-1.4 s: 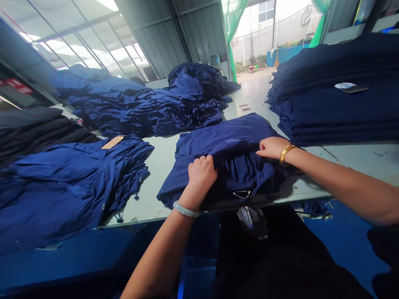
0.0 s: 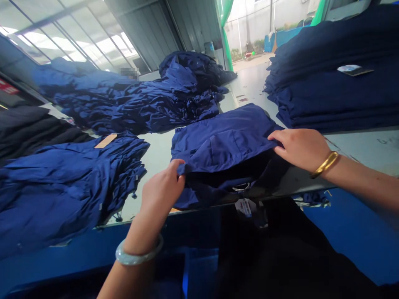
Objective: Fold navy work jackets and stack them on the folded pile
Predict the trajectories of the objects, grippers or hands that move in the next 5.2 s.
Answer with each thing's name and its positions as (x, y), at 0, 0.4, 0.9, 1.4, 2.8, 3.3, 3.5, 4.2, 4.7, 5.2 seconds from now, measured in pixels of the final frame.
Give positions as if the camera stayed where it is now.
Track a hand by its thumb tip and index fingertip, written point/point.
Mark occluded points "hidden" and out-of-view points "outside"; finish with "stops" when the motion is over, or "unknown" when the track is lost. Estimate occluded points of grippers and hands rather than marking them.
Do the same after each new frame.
navy work jacket: (228, 154) (228, 155) (226, 157) (223, 153) (223, 152) (223, 154) (223, 148) (222, 150) (220, 151) (224, 152)
left hand: (180, 177)/(182, 163) (191, 187)/(194, 178) unknown
right hand: (276, 146)/(269, 141) (272, 162)/(273, 160) (242, 150)/(254, 152) (243, 118)/(244, 121) (248, 140)/(237, 138) (262, 153)/(251, 151) (253, 127)/(248, 126) (263, 143)/(258, 144) (222, 142)/(217, 141) (229, 143)/(225, 140)

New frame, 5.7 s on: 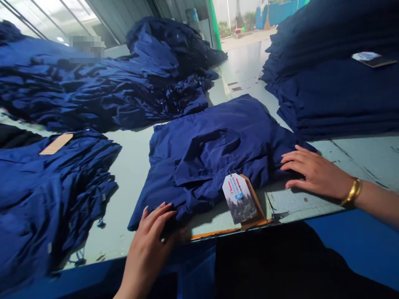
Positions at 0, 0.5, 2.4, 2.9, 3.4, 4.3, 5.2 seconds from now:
navy work jacket: (219, 158) (220, 159) (221, 163) (218, 165) (226, 177) (222, 177) (229, 176)
left hand: (177, 226)/(176, 214) (170, 228)/(177, 216) unknown
right hand: (284, 181)/(279, 172) (298, 177)/(286, 176) (244, 89)/(246, 82) (318, 110)/(310, 112) (332, 166)/(319, 168) (274, 164)/(259, 149) (273, 205)/(254, 184)

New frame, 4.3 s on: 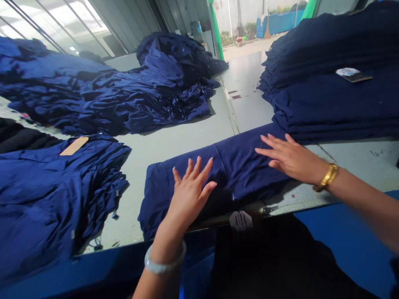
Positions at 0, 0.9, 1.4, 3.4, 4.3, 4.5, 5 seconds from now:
left hand: (213, 182)/(212, 161) (217, 218)/(217, 189) (203, 215)/(203, 200) (197, 152)/(196, 155) (210, 148)/(207, 149) (211, 148)/(207, 148) (192, 167)/(186, 152)
right hand: (265, 166)/(253, 152) (264, 200)/(248, 183) (271, 185)/(257, 175) (215, 132)/(210, 137) (228, 141)/(224, 142) (226, 174)/(224, 160) (248, 155)/(244, 140)

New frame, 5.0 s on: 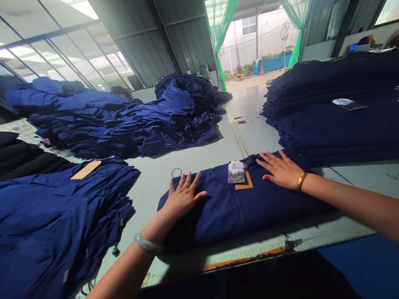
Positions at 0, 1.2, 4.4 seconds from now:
navy work jacket: (238, 199) (242, 196) (328, 116)
left hand: (203, 189)/(198, 174) (204, 223)/(196, 200) (295, 112)/(284, 111)
right hand: (261, 177)/(255, 161) (291, 190)/(283, 174) outside

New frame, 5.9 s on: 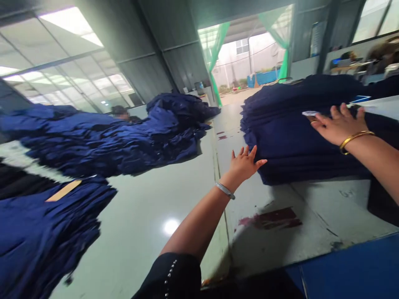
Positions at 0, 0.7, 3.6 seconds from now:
navy work jacket: (37, 228) (37, 228) (209, 228)
left hand: (266, 159)/(255, 147) (44, 283)/(7, 289) unknown
right hand: (310, 122)/(316, 115) (99, 238)/(99, 226) (251, 238)/(263, 244)

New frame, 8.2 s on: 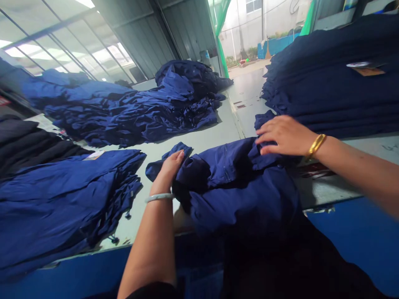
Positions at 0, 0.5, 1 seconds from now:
navy work jacket: (237, 187) (241, 188) (243, 181)
left hand: (186, 154)/(187, 155) (183, 170)/(187, 165) (195, 132)/(190, 130)
right hand: (261, 155)/(257, 147) (262, 140)/(263, 140) (236, 119)/(241, 112)

